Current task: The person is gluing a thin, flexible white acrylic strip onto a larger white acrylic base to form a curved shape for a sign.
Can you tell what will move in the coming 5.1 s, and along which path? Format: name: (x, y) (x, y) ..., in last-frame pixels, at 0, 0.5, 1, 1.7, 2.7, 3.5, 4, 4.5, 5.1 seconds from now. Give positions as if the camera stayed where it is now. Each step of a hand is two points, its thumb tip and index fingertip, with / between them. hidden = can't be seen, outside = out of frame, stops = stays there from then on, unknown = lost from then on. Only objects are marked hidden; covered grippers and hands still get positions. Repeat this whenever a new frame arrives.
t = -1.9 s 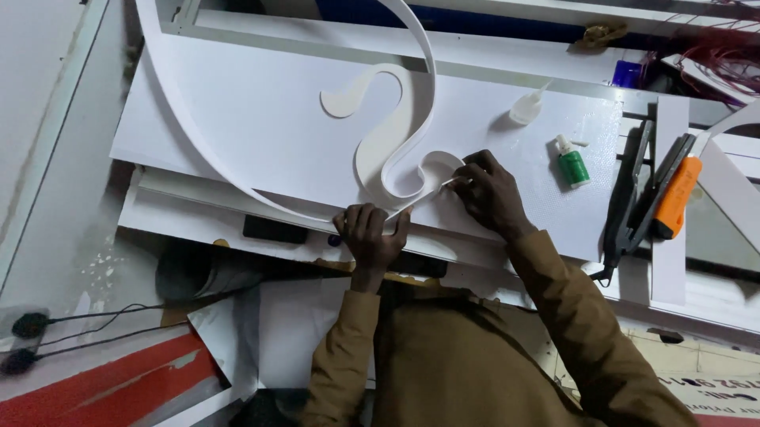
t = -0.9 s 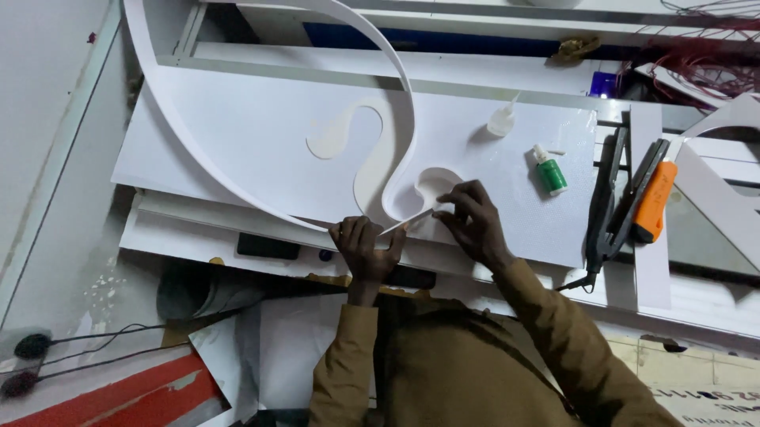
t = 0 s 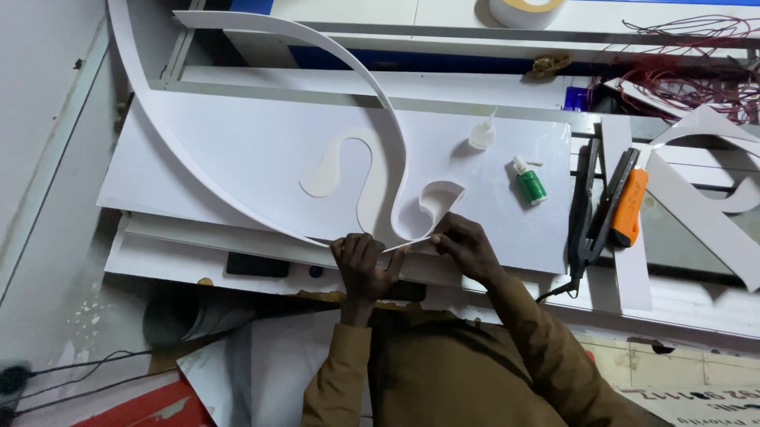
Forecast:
long flexible white acrylic strip: (404, 246) (418, 244) (406, 237) (385, 223) (393, 222) (394, 221) stops
white S-shaped acrylic base: (379, 184) (383, 187) (368, 182) (350, 171) stops
left hand: (407, 246)/(384, 253) (408, 250)/(407, 249) (400, 248)/(396, 253) (379, 233)/(374, 230) (387, 230)/(380, 238) (384, 230)/(379, 243) (384, 231)/(381, 246) (389, 231)/(381, 241) (391, 227)/(380, 238)
right hand: (432, 234)/(432, 240) (458, 211)/(447, 192) (434, 221)/(431, 209) (409, 215)/(406, 204) (411, 213)/(405, 194) (422, 242)/(416, 227) (431, 233)/(427, 223) (442, 239)/(435, 230) (445, 233)/(438, 227)

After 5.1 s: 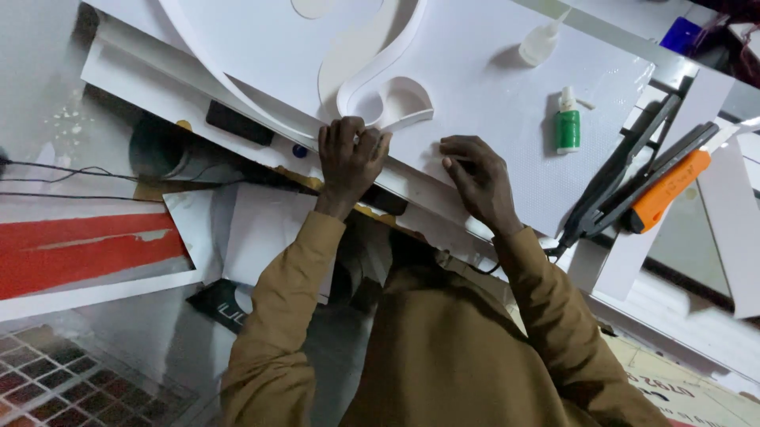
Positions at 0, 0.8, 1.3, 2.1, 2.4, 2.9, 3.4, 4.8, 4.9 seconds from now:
white S-shaped acrylic base: (359, 50) (363, 44) (359, 44) (360, 38) (357, 33) (357, 33) (365, 40) stops
translucent glue bottle with nozzle: (539, 44) (539, 44) (539, 44) (539, 44) (525, 51) (479, 69) (430, 88) (438, 66) (439, 66)
left hand: (388, 129)/(372, 138) (385, 126)/(373, 137) (379, 122)/(373, 136) (387, 124)/(373, 131) (385, 125)/(374, 129) (377, 125)/(374, 132) (378, 134)/(376, 137) (374, 141)/(376, 128) (374, 141)/(376, 128)
right hand: (445, 156)/(440, 147) (422, 133)/(419, 116) (398, 123)/(405, 119) (519, 62)/(559, 46) (518, 65)/(526, 24) (458, 67)/(482, 46) (404, 88)/(418, 70) (415, 72)/(423, 55) (416, 73)/(426, 56)

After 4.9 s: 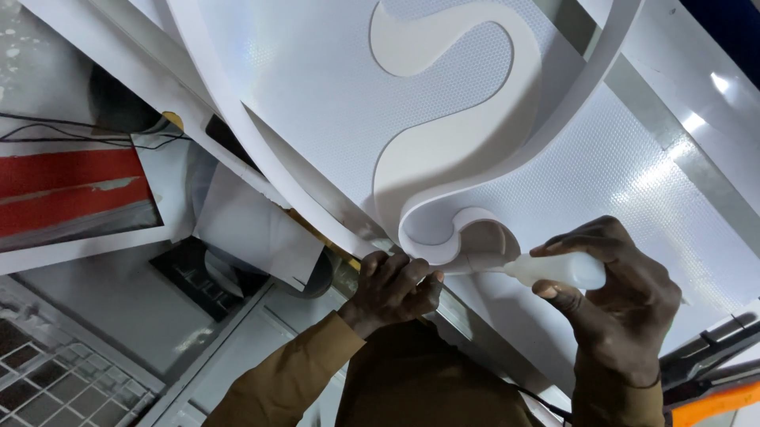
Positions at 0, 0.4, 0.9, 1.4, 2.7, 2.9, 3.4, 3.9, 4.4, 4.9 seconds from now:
long flexible white acrylic strip: (454, 270) (454, 270) (452, 268) (463, 265) (463, 268) (462, 266) (462, 264) (465, 260) (471, 262) (471, 265)
white S-shaped acrylic base: (458, 138) (458, 138) (459, 137) (454, 142) (453, 163) (452, 162) (449, 157) stops
translucent glue bottle with nozzle: (560, 270) (555, 273) (520, 250) (629, 247) (623, 241) stops
left hand: (428, 274)/(438, 273) (428, 273)/(439, 272) (435, 272)/(439, 272) (439, 263)/(438, 270) (447, 271)/(437, 280) (446, 270)/(438, 278) (445, 266)/(441, 273) (444, 263)/(456, 264) (430, 262)/(449, 268) (433, 271)/(452, 275)
right hand: (532, 285)/(550, 255) (524, 288)/(542, 252) (496, 264)/(508, 233) (601, 249)/(636, 227) (492, 260)/(493, 267) (490, 259)/(490, 263) (494, 257)/(491, 257) (496, 256)/(490, 264) stops

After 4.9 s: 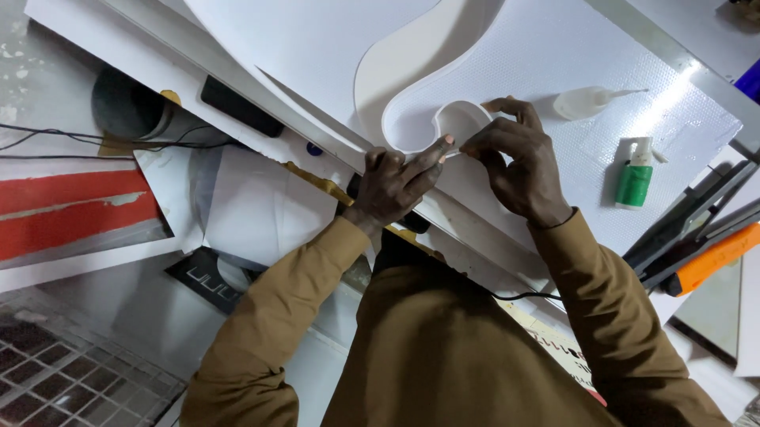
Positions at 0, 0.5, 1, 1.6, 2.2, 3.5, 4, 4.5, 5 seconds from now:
long flexible white acrylic strip: (451, 154) (461, 156) (462, 151) (464, 145) (449, 154) (453, 159) (452, 155) (450, 158) (458, 164)
white S-shaped acrylic base: (410, 50) (419, 52) (431, 48) (431, 48) (420, 47) (434, 51) (427, 48) (426, 52) (430, 64)
small green spray bottle: (634, 181) (634, 181) (624, 170) (505, 136) hidden (587, 171) stops
left hand: (417, 161)/(435, 165) (435, 166)/(443, 161) (432, 161)/(444, 159) (435, 169)/(439, 165) (433, 171)/(441, 160) (435, 165)/(441, 159) stops
right hand: (472, 145)/(469, 152) (492, 150)/(491, 147) (599, 175)/(636, 141) (526, 100)/(490, 146) (489, 115)/(480, 170) (482, 151)/(479, 164) (478, 151)/(471, 160) (464, 154)/(470, 157) (483, 146)/(479, 141)

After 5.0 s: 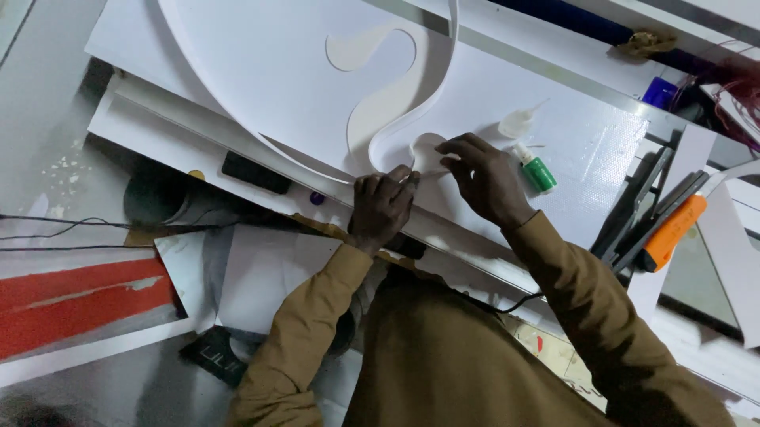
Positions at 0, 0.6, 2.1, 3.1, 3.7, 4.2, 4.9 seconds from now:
long flexible white acrylic strip: (427, 174) (431, 171) (389, 183) (428, 178) (429, 182) (427, 182) (424, 187)
white S-shaped acrylic base: (391, 104) (389, 106) (383, 100) (414, 96) (414, 98) (417, 90) (417, 101)
translucent glue bottle with nozzle: (515, 123) (515, 123) (515, 123) (515, 123) (515, 123) (515, 123) (543, 160)
left hand: (415, 180)/(413, 177) (400, 183)/(415, 175) (371, 190)/(378, 174) (392, 186)/(401, 185) (404, 191)/(401, 192) (398, 189)/(401, 187) (390, 194)/(401, 183)
right hand: (443, 156)/(439, 152) (472, 207)/(469, 195) (414, 173)/(414, 178) (454, 223)/(448, 213) (443, 220)/(434, 206) (527, 142)/(561, 118) (526, 173)/(564, 144)

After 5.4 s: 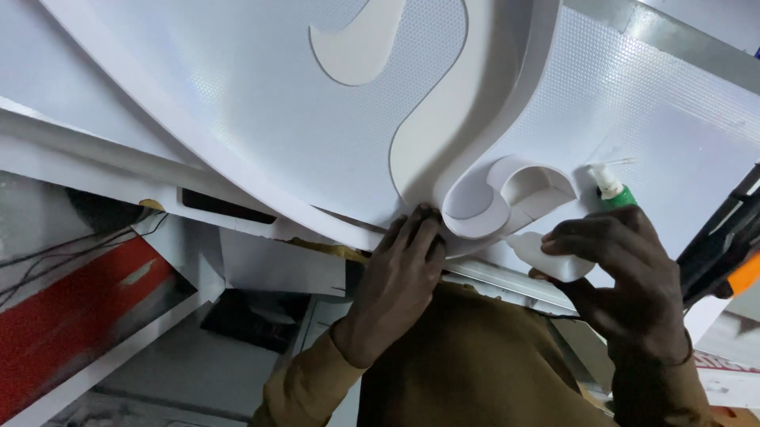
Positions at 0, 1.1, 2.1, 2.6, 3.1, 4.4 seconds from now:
long flexible white acrylic strip: (469, 247) (467, 246) (462, 240) (466, 238) (475, 231) (497, 228)
white S-shaped acrylic base: (451, 107) (447, 105) (465, 100) (465, 124) (463, 126) (472, 140)
translucent glue bottle with nozzle: (550, 255) (592, 232) (679, 153) stops
left hand: (429, 256)/(439, 239) (434, 249)/(438, 239) (398, 243)/(425, 243) (407, 239)/(431, 228) (423, 236)/(441, 225) (454, 241)/(470, 242)
right hand: (545, 262)/(548, 249) (567, 244)/(594, 218) (638, 237)/(629, 238) (510, 226)/(503, 237) (528, 223)/(519, 234) (547, 185)/(572, 135)

